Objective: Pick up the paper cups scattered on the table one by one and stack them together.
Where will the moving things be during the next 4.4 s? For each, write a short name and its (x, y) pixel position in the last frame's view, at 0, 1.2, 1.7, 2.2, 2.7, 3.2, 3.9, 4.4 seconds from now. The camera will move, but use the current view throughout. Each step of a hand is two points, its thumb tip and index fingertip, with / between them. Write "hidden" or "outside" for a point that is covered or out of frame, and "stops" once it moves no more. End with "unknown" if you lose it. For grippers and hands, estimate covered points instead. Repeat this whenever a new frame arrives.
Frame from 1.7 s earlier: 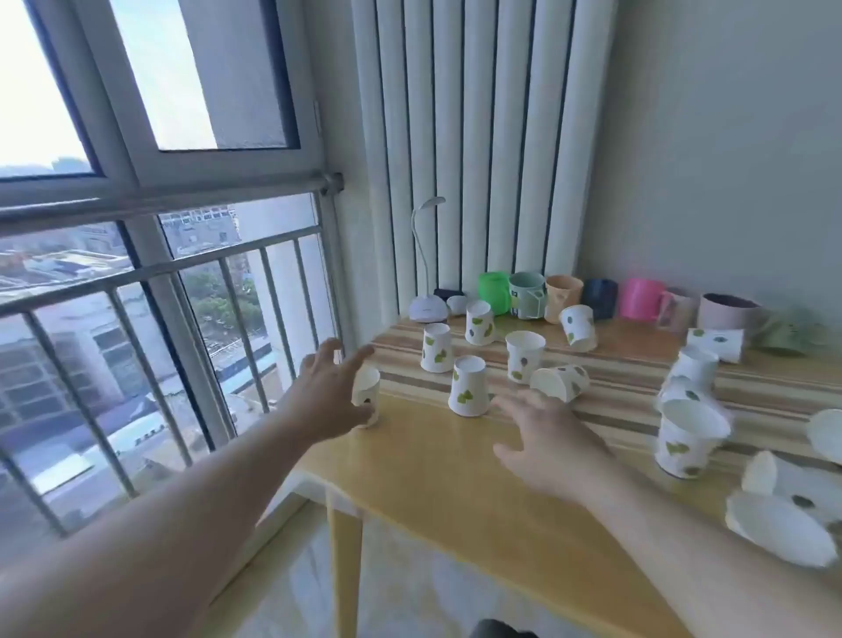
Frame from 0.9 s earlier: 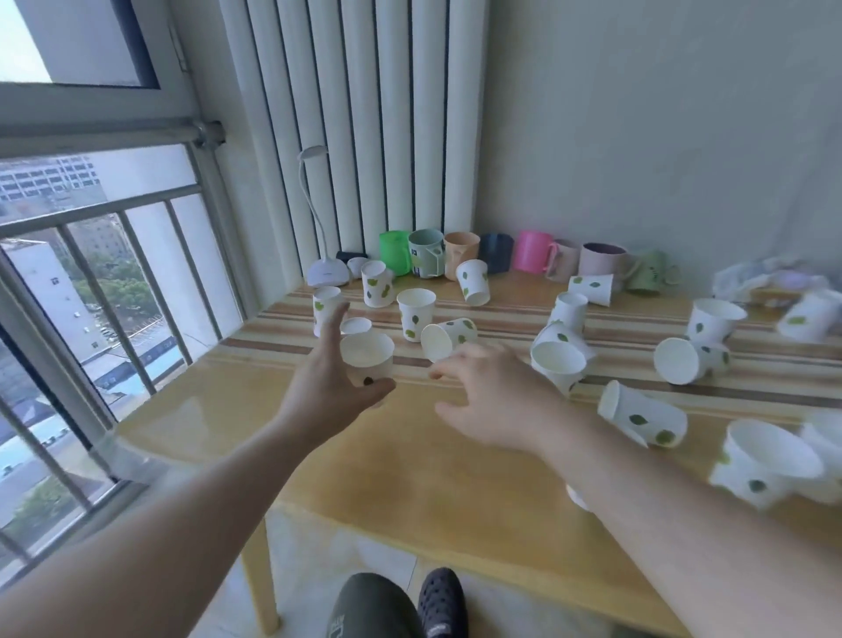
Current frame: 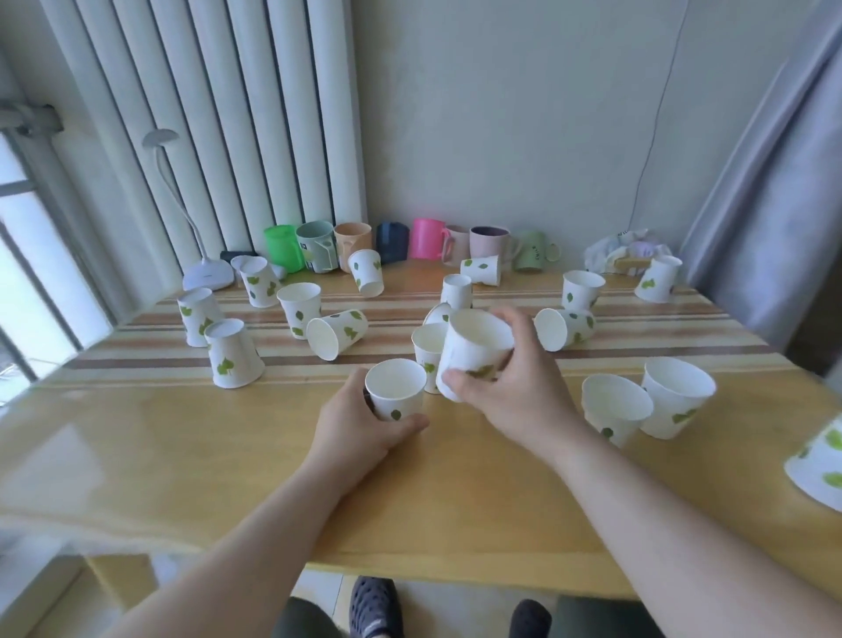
leaf-print paper cup (stack base): (396, 392) (400, 396) (402, 396) (400, 416) (414, 401) (422, 405) (420, 420) (422, 406)
leaf-print paper cup: hidden (489, 389) (486, 378) (408, 368) hidden hidden hidden hidden
leaf-print paper cup: (613, 409) (613, 409) (613, 409) (613, 409) (613, 409) (541, 384) (423, 376) hidden
left hand: (425, 422)/(394, 380) (428, 433)/(400, 396) (426, 424)/(402, 373) (427, 434)/(410, 412) (433, 434)/(409, 411) (445, 444)/(411, 419) (439, 448)/(411, 422) (442, 449)/(408, 396)
right hand: (445, 379)/(481, 317) (505, 397)/(495, 360) (460, 382)/(501, 355) (386, 388)/(424, 324) (574, 403)/(596, 348) (524, 371)/(579, 308) (396, 406)/(436, 307) (499, 441)/(506, 410)

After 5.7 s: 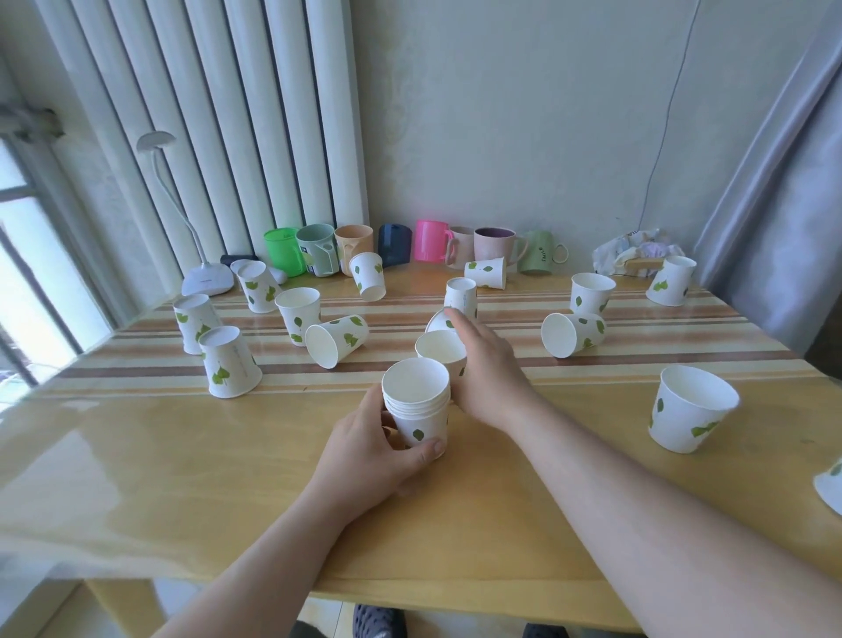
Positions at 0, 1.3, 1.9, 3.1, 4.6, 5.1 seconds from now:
leaf-print paper cup (stack base): (418, 414) (565, 391) (560, 400) (578, 405) (490, 369) (492, 368)
leaf-print paper cup: (689, 409) (708, 411) (628, 310) hidden hidden hidden
leaf-print paper cup: (830, 485) (830, 485) (830, 485) (781, 422) hidden hidden
left hand: (437, 446)/(412, 395) (587, 434)/(564, 384) (579, 428)/(554, 396) (594, 444)/(559, 419) (508, 403)/(481, 386) (510, 399)/(475, 386)
right hand: (449, 381)/(445, 320) (665, 402)/(731, 332) (584, 308)/(616, 266) (786, 454)/outside (603, 355)/(591, 301) (571, 358)/(573, 305)

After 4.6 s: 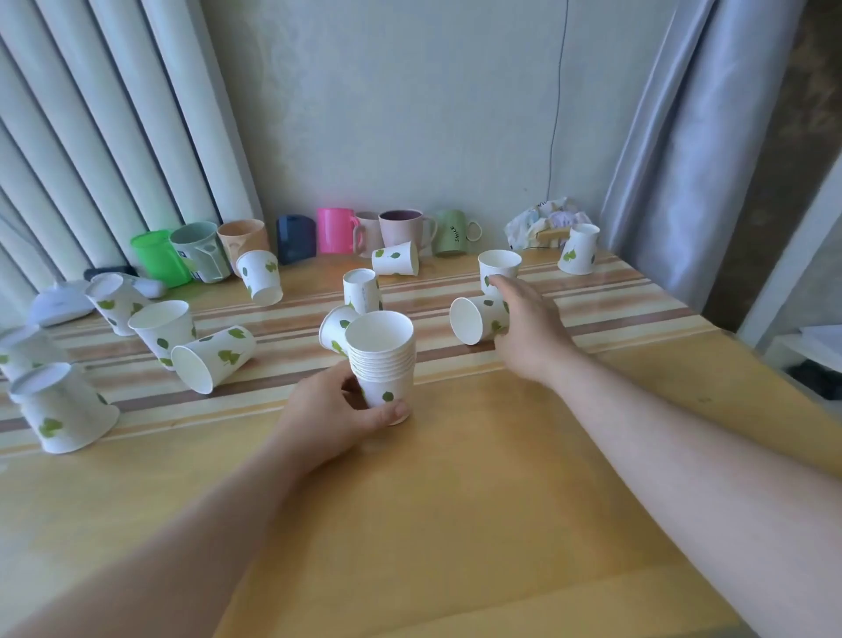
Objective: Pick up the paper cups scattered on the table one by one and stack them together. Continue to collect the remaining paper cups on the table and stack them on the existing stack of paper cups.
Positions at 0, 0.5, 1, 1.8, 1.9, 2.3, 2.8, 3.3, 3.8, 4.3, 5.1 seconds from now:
leaf-print paper cup (stack base): (384, 371) (388, 370) (387, 370) (373, 368) (371, 370) (374, 369) (371, 366) (376, 364) (373, 374) (381, 350) (377, 364)
leaf-print paper cup: (338, 330) (338, 330) (338, 330) (338, 330) (338, 330) (334, 340) (485, 319) (440, 276) (390, 303) hidden hidden
leaf-print paper cup: (499, 270) (499, 270) (499, 270) (499, 270) (499, 270) (499, 270) (499, 270) (499, 270) (499, 270) (492, 276) (381, 272)
left hand: (406, 407)/(378, 391) (408, 402)/(373, 392) (409, 401)/(372, 392) (390, 397)/(361, 381) (388, 400)/(364, 381) (392, 400)/(370, 376) (398, 398)/(366, 374) (401, 406)/(367, 383) (395, 394)/(366, 366) (397, 383)/(369, 376) (399, 388)/(362, 390)
right hand: (508, 338)/(492, 281) (477, 344)/(474, 287) (462, 328)/(490, 278) (403, 279)/(386, 292) (372, 304)/(375, 305) (350, 332)/(354, 343) (452, 347)/(477, 307) (411, 305)/(426, 279) (357, 347)/(364, 305) (477, 272)/(501, 228) (363, 271)/(378, 241)

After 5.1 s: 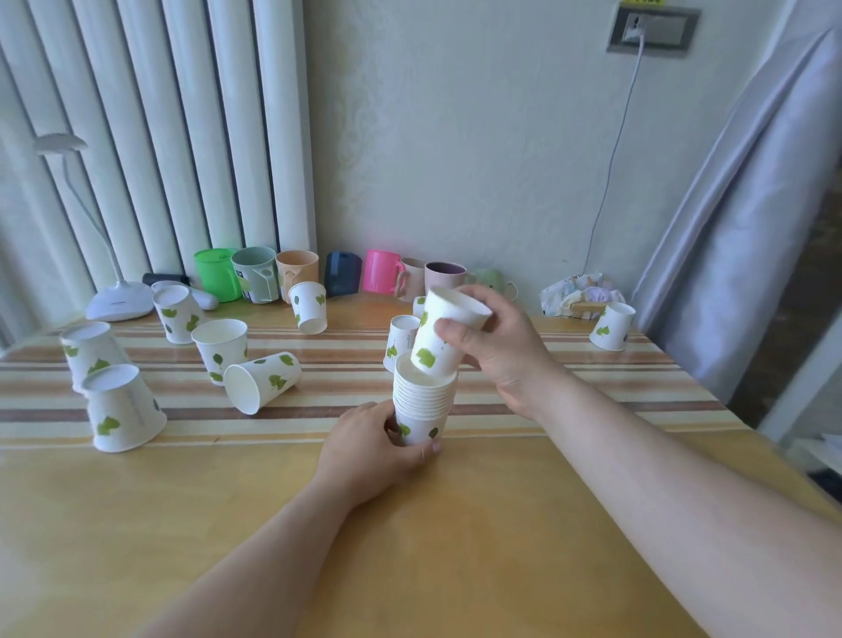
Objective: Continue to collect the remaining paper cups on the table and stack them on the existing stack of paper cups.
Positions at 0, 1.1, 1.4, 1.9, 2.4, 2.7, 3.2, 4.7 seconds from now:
leaf-print paper cup (stack base): (421, 413) (412, 400) (413, 401) (412, 400) (411, 407) (403, 390) stops
leaf-print paper cup: (401, 339) (447, 360) (453, 362) (468, 367) (428, 321) (408, 343) hidden hidden
leaf-print paper cup: (418, 306) (418, 306) (418, 306) (418, 306) (418, 306) (418, 306) (433, 307) (469, 286)
left hand: (440, 440)/(402, 436) (426, 434)/(403, 413) (426, 436)/(404, 412) (427, 434)/(403, 413) (432, 435)/(404, 412) (424, 422)/(396, 409) stops
right hand: (432, 327)/(444, 300) (464, 359)/(477, 362) (437, 367)/(453, 318) (466, 400)/(475, 377) (403, 364)/(409, 322) (425, 390)/(420, 331) (428, 312)/(469, 283) (468, 282)/(478, 277)

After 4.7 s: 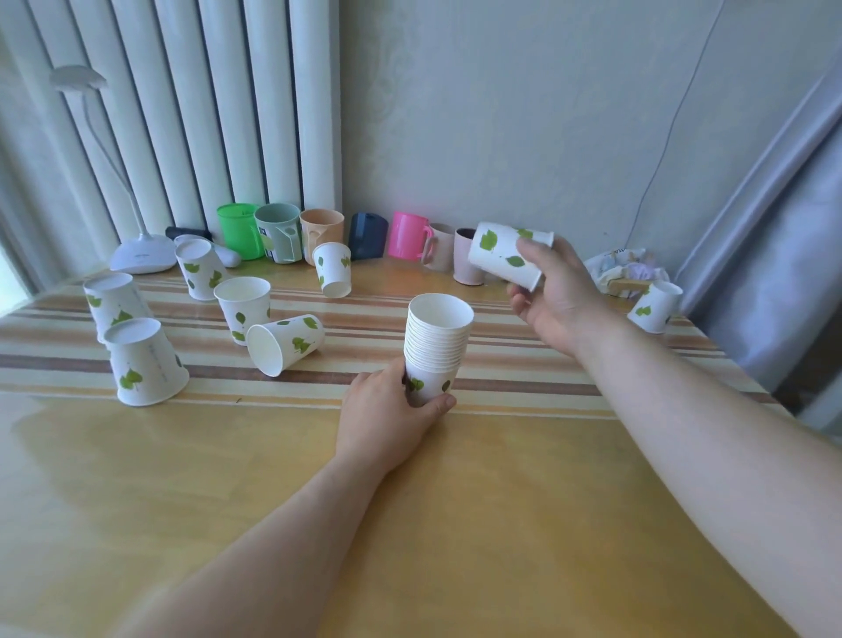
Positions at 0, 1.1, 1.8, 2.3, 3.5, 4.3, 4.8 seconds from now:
leaf-print paper cup (stack base): (434, 358) (538, 333) (540, 331) (483, 361) (314, 364) (310, 370) (292, 345)
leaf-print paper cup: (655, 306) (644, 305) (669, 326) (593, 279) hidden hidden hidden
leaf-print paper cup: (284, 343) (284, 343) (284, 343) (284, 343) (267, 347) (320, 258) hidden
left hand: (449, 391)/(417, 383) (547, 373)/(524, 357) (558, 370)/(525, 355) (497, 411)/(468, 391) (322, 412)/(297, 393) (326, 414)/(299, 396) (310, 385)/(278, 379)
right hand: (510, 249)/(520, 245) (627, 326)/(628, 296) (657, 334)/(677, 305) (576, 297)/(580, 275) (300, 350)/(288, 373) (280, 286)/(305, 236) (340, 316)/(342, 272)

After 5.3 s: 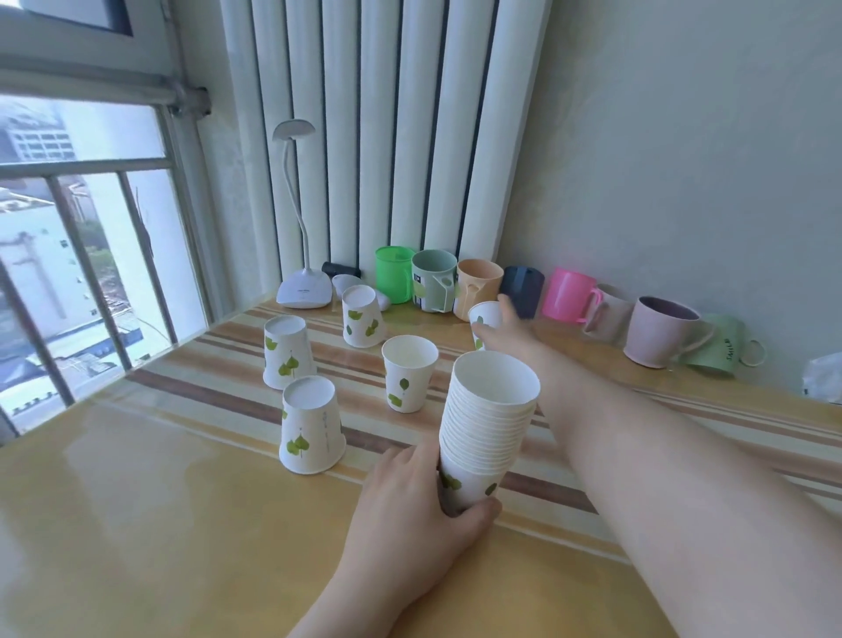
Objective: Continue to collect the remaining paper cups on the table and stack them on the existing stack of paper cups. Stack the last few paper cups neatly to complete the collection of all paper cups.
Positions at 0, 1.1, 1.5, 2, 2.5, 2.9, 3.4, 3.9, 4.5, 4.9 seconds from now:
leaf-print paper cup (stack base): (482, 441) (471, 448) (464, 445) (469, 444) (480, 451) (476, 467) (540, 439) (557, 451) (557, 450) (554, 465)
leaf-print paper cup: (409, 372) (409, 372) (409, 372) (486, 353) (542, 297) (500, 367) hidden hidden hidden hidden
leaf-print paper cup: (311, 425) (311, 425) (311, 425) (311, 425) (311, 425) (311, 425) (311, 425) (303, 421) (518, 291) (565, 345)
left hand: (495, 500)/(452, 473) (497, 526)/(463, 477) (479, 522)/(463, 483) (484, 515)/(460, 456) (498, 533)/(467, 469) (503, 534)/(469, 467) (499, 561)/(485, 479) (301, 454)/(302, 386) (573, 343)/(537, 298) (622, 409)/(595, 350)
right hand: (477, 321)/(503, 296) (540, 337)/(488, 358) (436, 366)/(451, 334) (452, 395)/(467, 364) (510, 311)/(560, 246) (467, 409)/(523, 295) (503, 514)/(531, 451) (532, 521)/(558, 471) (535, 521)/(557, 468) (534, 517)/(553, 462)

